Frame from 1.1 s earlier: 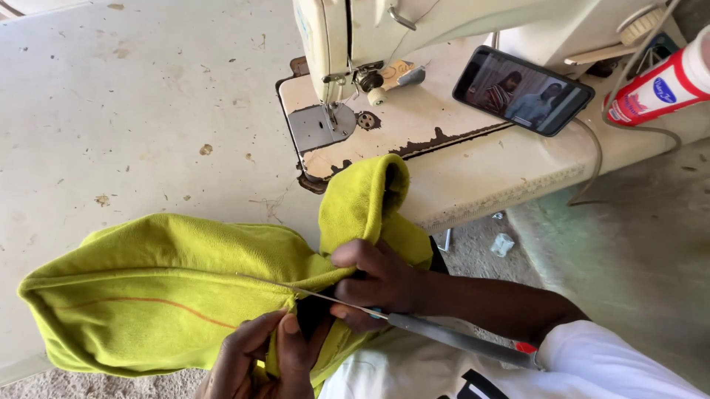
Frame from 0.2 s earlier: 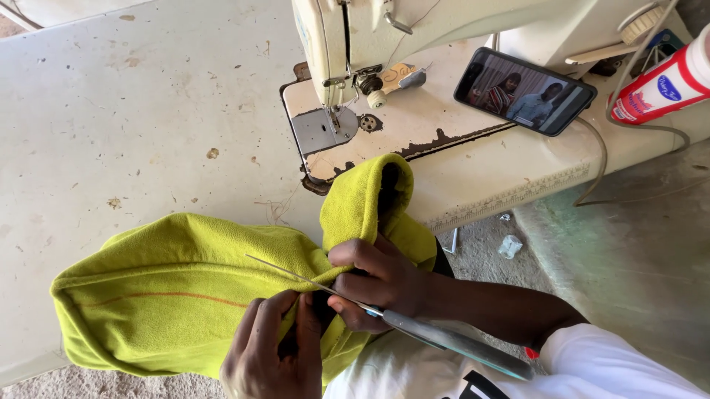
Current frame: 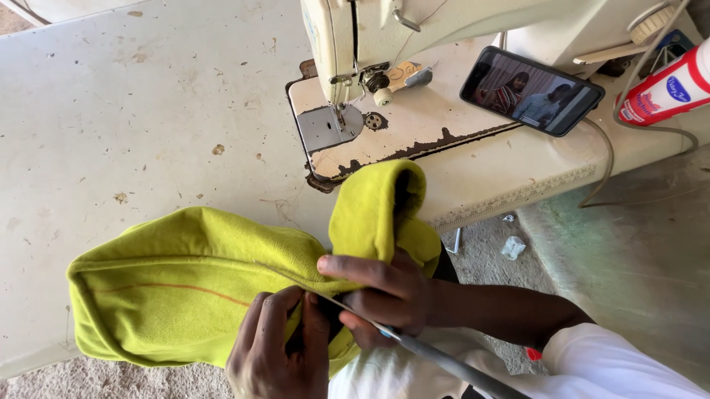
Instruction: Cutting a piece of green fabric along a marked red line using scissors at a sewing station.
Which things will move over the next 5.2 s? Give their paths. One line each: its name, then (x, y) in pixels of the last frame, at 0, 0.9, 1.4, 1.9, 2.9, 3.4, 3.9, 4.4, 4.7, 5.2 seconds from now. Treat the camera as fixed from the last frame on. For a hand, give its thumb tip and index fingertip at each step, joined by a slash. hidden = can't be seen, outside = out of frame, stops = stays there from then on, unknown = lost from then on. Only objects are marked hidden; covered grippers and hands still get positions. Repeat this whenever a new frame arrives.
lime green fabric garment with red line: (244, 288) (235, 293) (223, 296) (234, 289) (263, 285) (266, 272) (270, 192) (256, 195) (249, 205) (252, 205)
gray and teal scissors: (390, 332) (385, 318) (381, 335) (384, 323) (406, 288) (413, 256) (421, 261) (415, 259) (429, 261) (455, 287)
left hand: (308, 289)/(309, 298) (301, 293)/(304, 294) (292, 297)/(296, 301) (293, 293)/(296, 297) unknown
right hand: (350, 306)/(371, 307) (340, 300)/(365, 296) (338, 315)/(363, 306) (334, 306)/(361, 303) (359, 273)/(374, 275) (374, 239)/(376, 255) (393, 230)/(396, 234) (383, 225)/(395, 237) (395, 230)/(413, 242) (413, 243)/(414, 255)

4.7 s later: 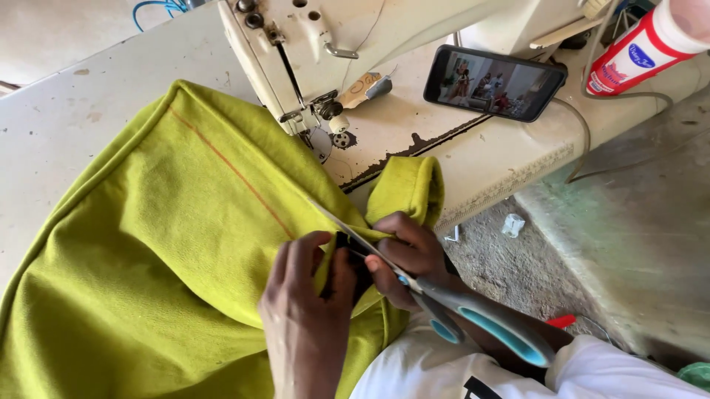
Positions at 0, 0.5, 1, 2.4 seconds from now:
gray and teal scissors: (413, 283) (439, 315) (384, 301) (394, 268)
left hand: (339, 256)/(330, 242) (330, 249)/(333, 252) (317, 255)/(322, 257) (343, 252)/(330, 251)
right hand: (372, 258)/(395, 264) (387, 277)/(394, 283) (344, 271)/(350, 267) (349, 246)/(367, 253)

